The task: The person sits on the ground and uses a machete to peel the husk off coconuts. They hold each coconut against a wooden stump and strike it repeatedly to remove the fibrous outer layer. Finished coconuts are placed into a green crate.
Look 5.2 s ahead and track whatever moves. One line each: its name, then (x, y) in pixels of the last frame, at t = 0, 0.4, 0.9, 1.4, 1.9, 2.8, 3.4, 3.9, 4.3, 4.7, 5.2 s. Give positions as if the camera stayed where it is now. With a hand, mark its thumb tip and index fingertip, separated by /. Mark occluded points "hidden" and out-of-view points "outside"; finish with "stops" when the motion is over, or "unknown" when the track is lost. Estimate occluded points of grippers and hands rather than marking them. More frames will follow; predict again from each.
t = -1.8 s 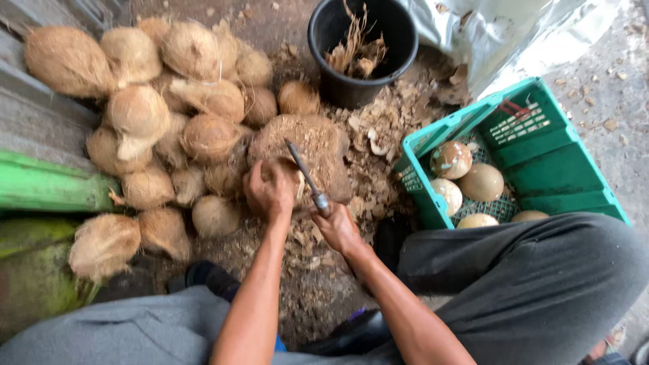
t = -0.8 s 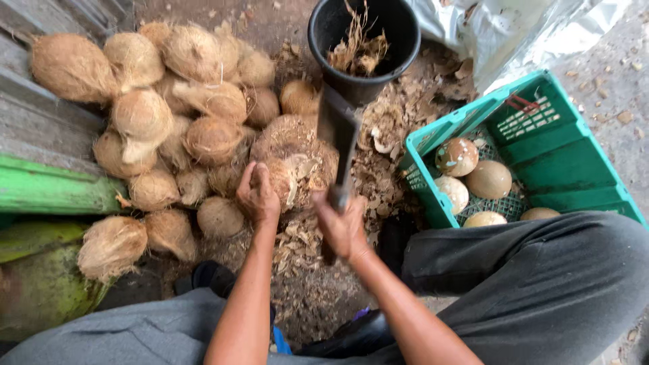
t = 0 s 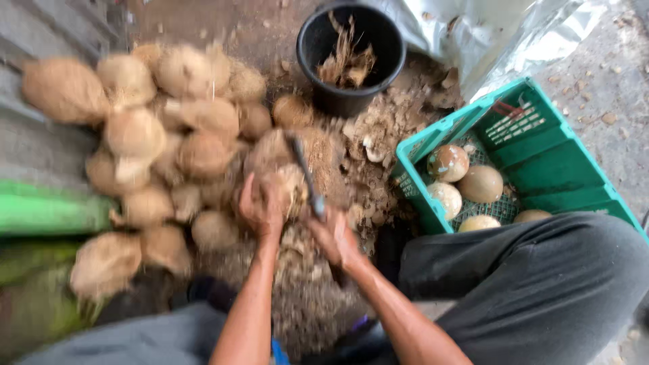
machete with wooden handle: (313, 193) (305, 206) (316, 193) (323, 173) (329, 171) (312, 196) (323, 194) (331, 186) (319, 194) (315, 197) (313, 199)
partly peeled coconut: (277, 194) (262, 194) (267, 190) (268, 191) (269, 186) (273, 188) (276, 192) stops
left hand: (268, 175)/(253, 169) (270, 180)/(247, 178) (253, 169)/(255, 178) (249, 172)/(257, 179) (254, 166)/(260, 173) (266, 168)/(264, 173) (268, 176)/(264, 173) (262, 165)/(265, 170) (265, 167)/(264, 174) (270, 176)/(264, 178) (266, 171)/(266, 173)
right hand: (304, 214)/(310, 224) (300, 227)/(307, 238) (309, 218)/(313, 229) (310, 209)/(311, 221) (304, 208)/(308, 222) (308, 219)/(308, 225) (316, 216)/(318, 211) (316, 207)/(324, 223) (307, 213)/(314, 225) (311, 219)/(310, 226) (312, 218)/(313, 227)

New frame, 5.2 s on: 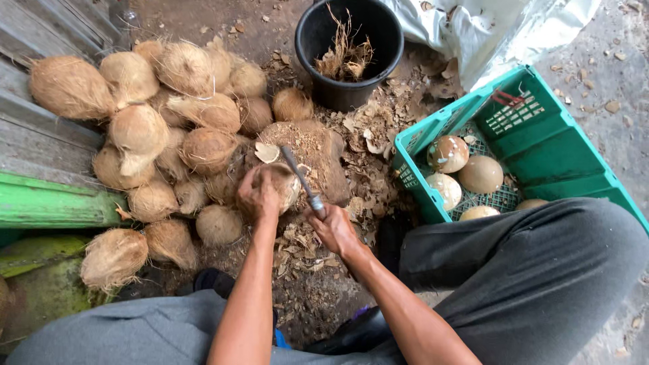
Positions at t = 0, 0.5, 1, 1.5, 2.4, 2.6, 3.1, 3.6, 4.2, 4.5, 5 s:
machete with wooden handle: (309, 193) (314, 195) (320, 191) (309, 193) (308, 188) (314, 186) (315, 192) (302, 205) (330, 158) (306, 192) (311, 181)
partly peeled coconut: (274, 188) (274, 192) (276, 194) (264, 195) (271, 189) (272, 189) (270, 190) (257, 203) (260, 193) stops
left hand: (264, 167)/(263, 169) (265, 167)/(263, 170) (265, 167)/(260, 168) (249, 176)/(250, 177) (257, 168)/(256, 174) (257, 169)/(258, 176) (258, 171)/(260, 175) (251, 178)/(243, 179) (245, 167)/(248, 180) stops
right hand: (309, 211)/(310, 220) (308, 211)/(315, 218) (312, 210)/(317, 219) (308, 221)/(310, 228) (305, 213)/(308, 224) (305, 208)/(308, 220) (313, 215)/(313, 220) (296, 228)/(300, 236) (302, 204)/(314, 224) (293, 219)/(299, 235) (291, 224)/(298, 233)

